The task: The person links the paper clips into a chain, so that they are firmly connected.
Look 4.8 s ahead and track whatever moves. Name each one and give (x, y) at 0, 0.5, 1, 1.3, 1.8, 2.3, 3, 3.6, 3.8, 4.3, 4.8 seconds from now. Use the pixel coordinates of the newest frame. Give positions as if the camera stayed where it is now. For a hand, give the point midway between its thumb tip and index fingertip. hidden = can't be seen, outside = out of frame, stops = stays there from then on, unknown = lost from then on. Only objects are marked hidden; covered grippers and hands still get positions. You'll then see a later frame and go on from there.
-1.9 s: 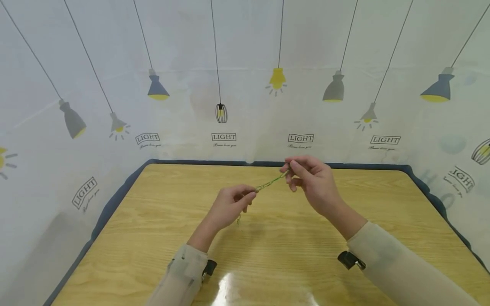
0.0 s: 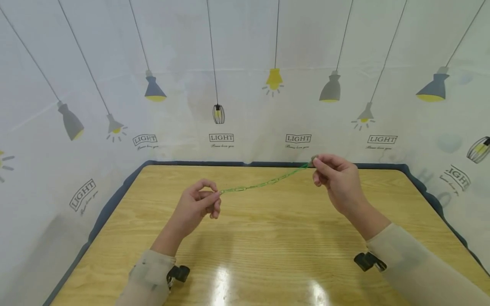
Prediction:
green and yellow paper clip chain: (266, 183) (262, 188) (262, 195) (260, 213) (257, 209) (256, 211) (257, 209) (258, 209) (254, 210) (255, 210) (259, 214)
left hand: (221, 190) (216, 185) (237, 184) (251, 188) (260, 188) (260, 189) (260, 188) (259, 186) (259, 185) stops
right hand: (312, 159) (303, 163) (291, 166) (274, 175) (265, 182) (264, 182) (263, 181) (263, 181) (263, 181) (263, 182) (261, 185)

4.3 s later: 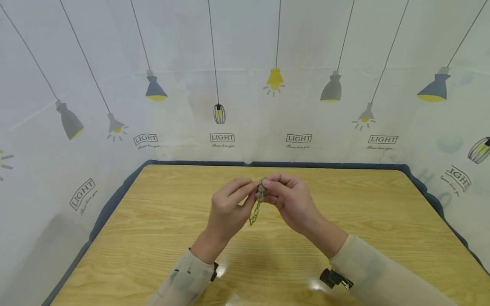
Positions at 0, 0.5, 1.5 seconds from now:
green and yellow paper clip chain: (256, 210) (260, 214) (269, 224)
left hand: (260, 185) (256, 186) (262, 205)
right hand: (264, 181) (261, 185) (275, 209)

